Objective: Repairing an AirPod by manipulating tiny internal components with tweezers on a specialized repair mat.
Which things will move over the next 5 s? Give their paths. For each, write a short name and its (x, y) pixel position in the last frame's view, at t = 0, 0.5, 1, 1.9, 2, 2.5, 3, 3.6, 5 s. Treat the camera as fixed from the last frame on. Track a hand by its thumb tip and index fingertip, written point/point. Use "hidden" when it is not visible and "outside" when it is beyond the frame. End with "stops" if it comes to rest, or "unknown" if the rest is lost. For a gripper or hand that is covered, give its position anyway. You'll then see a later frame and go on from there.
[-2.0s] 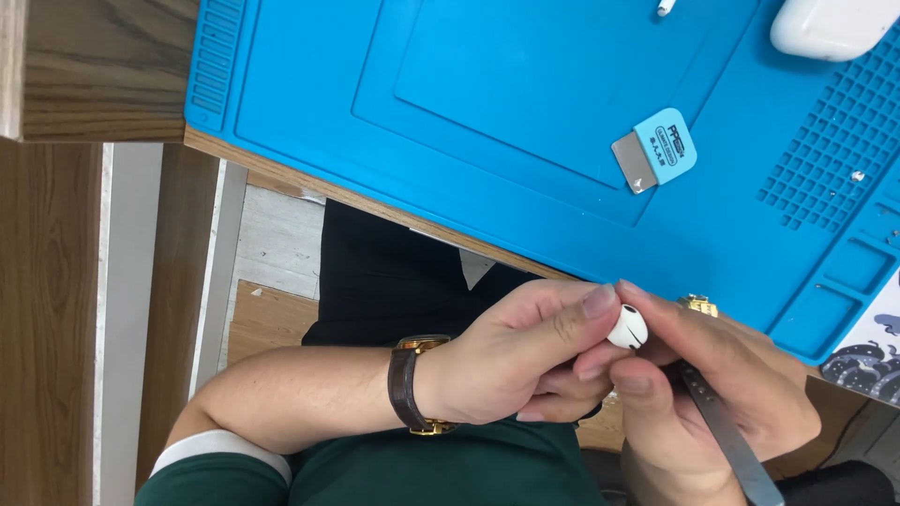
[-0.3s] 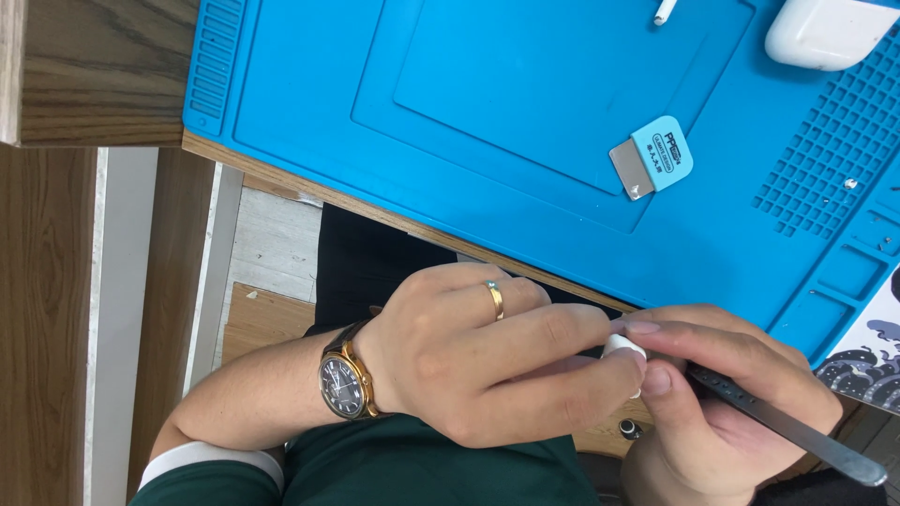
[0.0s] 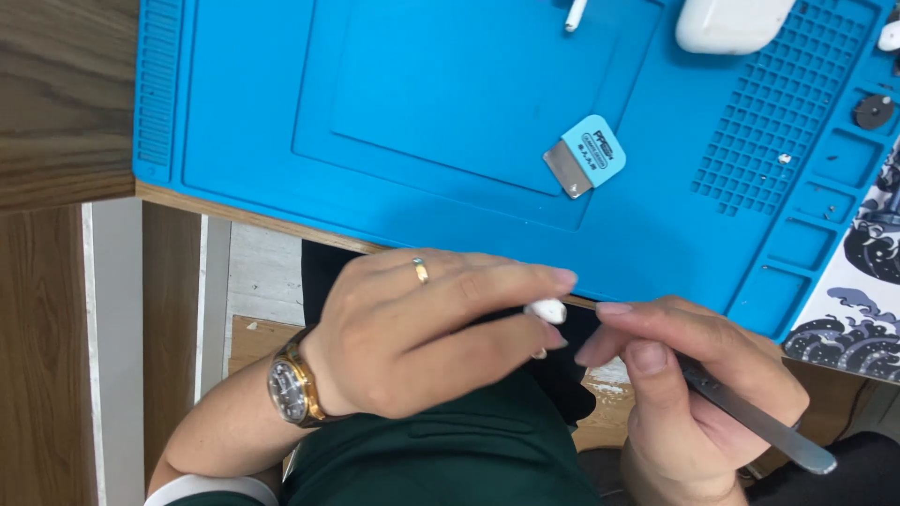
white AirPod earbud: (546, 311) (542, 220) (528, 212) (511, 219) (516, 217) (533, 211) (533, 230) (520, 230) (494, 201)
metal tweezers: (745, 412) hidden hidden outside outside outside (638, 352) (619, 353) (678, 301)
tiny silver earbud stem cap: (785, 157) (785, 157) (785, 157) (785, 157) (783, 160) (783, 176) (566, 231) (565, 236) (545, 209)
left hand: (545, 336)/(547, 327) (545, 224)/(543, 217) (535, 218)/(527, 212) (522, 247)/(518, 212) (530, 237)/(525, 212) (543, 216)/(536, 218) (545, 231)/(526, 217) (540, 246)/(513, 216) (497, 203)/(508, 185)

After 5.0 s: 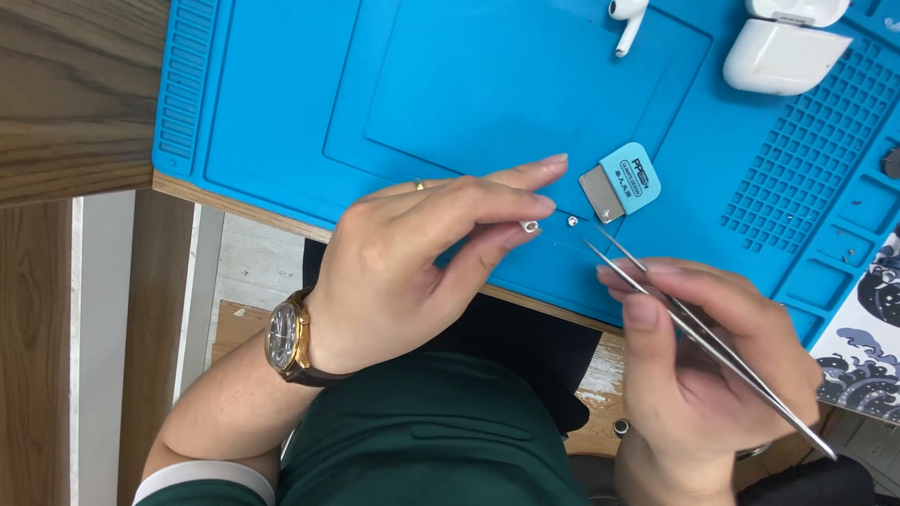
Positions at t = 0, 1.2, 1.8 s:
white AirPod earbud: (529, 225) (409, 194) (420, 206)
metal tweezers: (703, 339) (684, 361) (684, 352)
left hand: (531, 227)/(545, 211) (419, 219)/(445, 172) (442, 201)/(466, 170)
right hand: (635, 287)/(659, 268) (667, 340)/(668, 316) (661, 332)/(668, 312)

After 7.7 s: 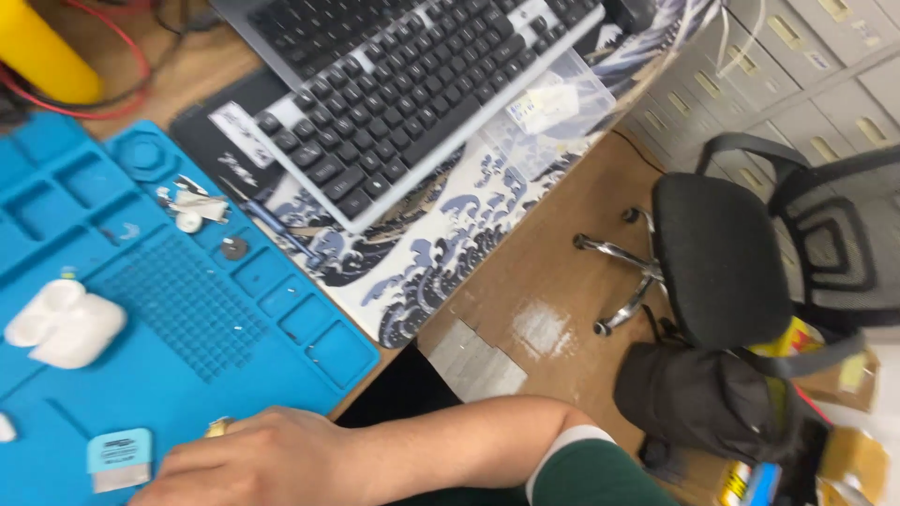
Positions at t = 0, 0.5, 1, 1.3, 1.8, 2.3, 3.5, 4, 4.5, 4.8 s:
metal tweezers: hidden outside (210, 404) outside outside outside (221, 477) (212, 456) (205, 465) (196, 457)
right hand: outside/(136, 497) outside (219, 408)/(215, 391) outside outside outside (187, 503)/(170, 497) (173, 498)/(148, 489) (156, 499)/(142, 492) (160, 490)/(163, 466)

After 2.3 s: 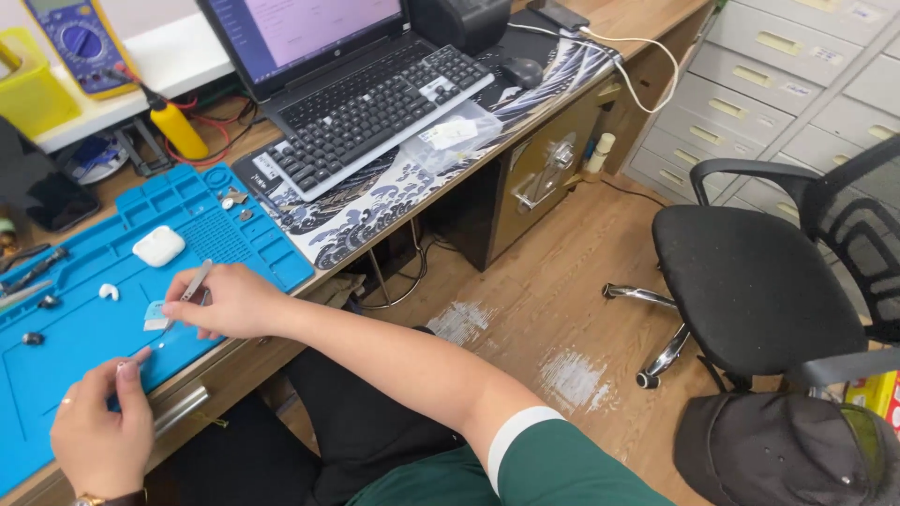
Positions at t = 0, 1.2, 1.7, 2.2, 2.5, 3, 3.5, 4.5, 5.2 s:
white AirPod earbud: hidden hidden hidden hidden hidden (123, 329) (100, 325) (114, 315) (122, 317)
metal tweezers: (188, 292) (195, 263) (195, 258) (191, 259) (189, 260) (195, 292) (190, 298) (191, 279) (198, 281)
tiny silver earbud stem cap: (160, 346) (160, 346) (160, 346) (160, 346) (160, 346) (160, 346) (160, 346) (176, 312) (183, 322)
right hand: (165, 309)/(172, 317) (174, 264)/(169, 268) (170, 265)/(162, 267) (162, 264)/(159, 268) (170, 280)/(176, 278) (179, 310)/(183, 305) (175, 317)/(180, 308) (178, 290)/(191, 284) (193, 299)/(193, 291)

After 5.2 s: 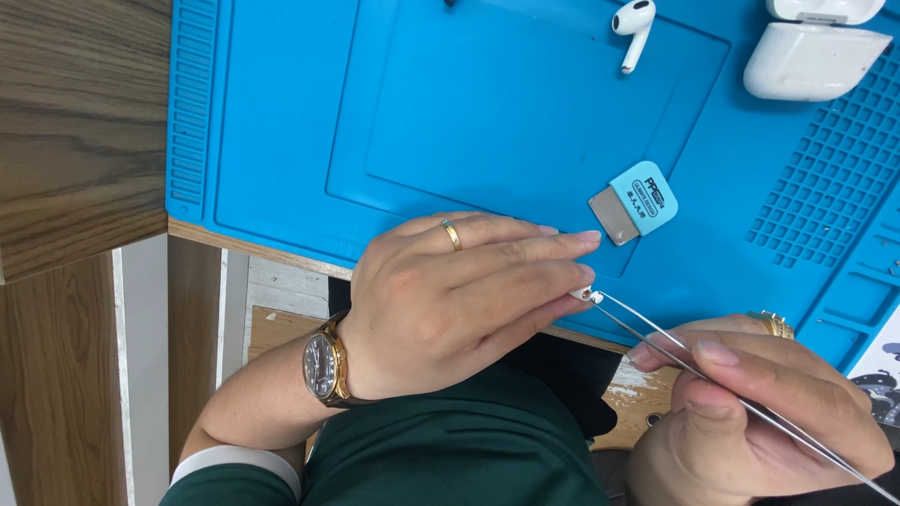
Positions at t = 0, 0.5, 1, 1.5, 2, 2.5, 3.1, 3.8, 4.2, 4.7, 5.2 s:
white AirPod earbud: (582, 292) (411, 230) (388, 204) (381, 205) (374, 206) (440, 235) (417, 221) (398, 213) (437, 233) (555, 295) (550, 295)
metal tweezers: (742, 398) (741, 418) (766, 445) (779, 463) (754, 442) (722, 439) (713, 422) (707, 415) (721, 425) (668, 394) (672, 392)
tiny silver earbud stem cap: (596, 298) (703, 369) hidden hidden hidden (689, 389) (679, 374) (673, 366) (615, 331) (566, 303) (562, 297)
left hand: (585, 298)/(589, 270) (400, 259)/(422, 222) (398, 227)/(419, 188) unknown
right hand: (683, 382)/(692, 336) (692, 420)/(736, 395) (730, 435)/(792, 405) (737, 466)/(797, 449) (715, 430)/(770, 410) (672, 440)/(726, 419) (664, 431)/(716, 403) (658, 423)/(710, 397) (654, 387)/(673, 375) (635, 373)/(653, 348) (635, 364)/(653, 338)

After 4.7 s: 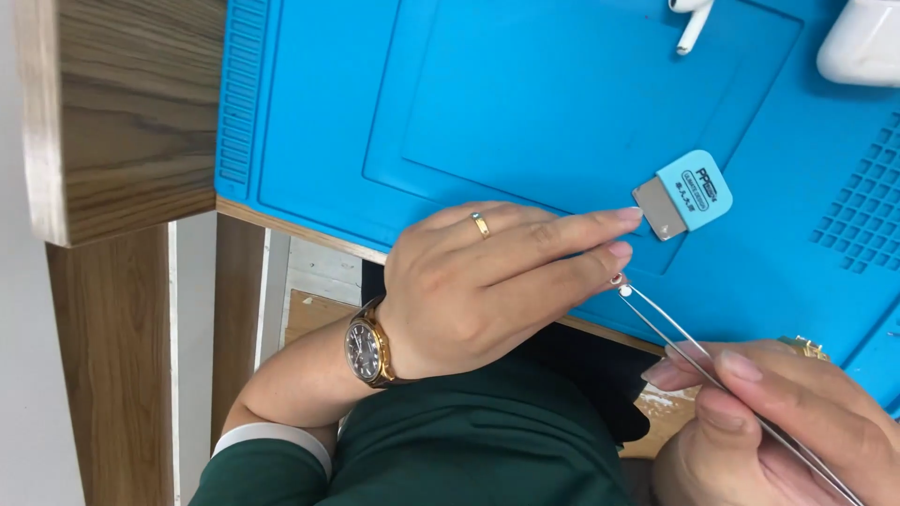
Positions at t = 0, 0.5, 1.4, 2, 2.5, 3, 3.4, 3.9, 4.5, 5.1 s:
white AirPod earbud: (616, 280) (610, 280) (600, 279) (594, 249) (598, 283) (587, 281) (588, 280) (594, 279) (604, 278) hidden
metal tweezers: (742, 401) (749, 399) (802, 339) (777, 375) (771, 370) (763, 368) (755, 368) (752, 372) (818, 446) (671, 400)
tiny silver earbud stem cap: (626, 291) (626, 284) (726, 298) (689, 305) (677, 295) (660, 292) (654, 291) (652, 290) (611, 279) (605, 270)
left hand: (615, 277)/(625, 257) (605, 273)/(625, 254) (592, 262)/(596, 259) (584, 263)/(598, 265) (605, 282)/(590, 274) (600, 285)/(580, 273) (593, 276)/(584, 272) (587, 264)/(589, 268) (616, 274)/(597, 265) (568, 241)/(566, 254)
right hand: (702, 375)/(725, 348) (704, 364)/(725, 336) (852, 389)/(762, 350) (825, 423)/(746, 371) (830, 435)/(756, 376) (838, 442)/(768, 378) (830, 433)/(767, 366) (822, 447)/(771, 374) (724, 375)/(687, 348) (625, 311)/(645, 275)

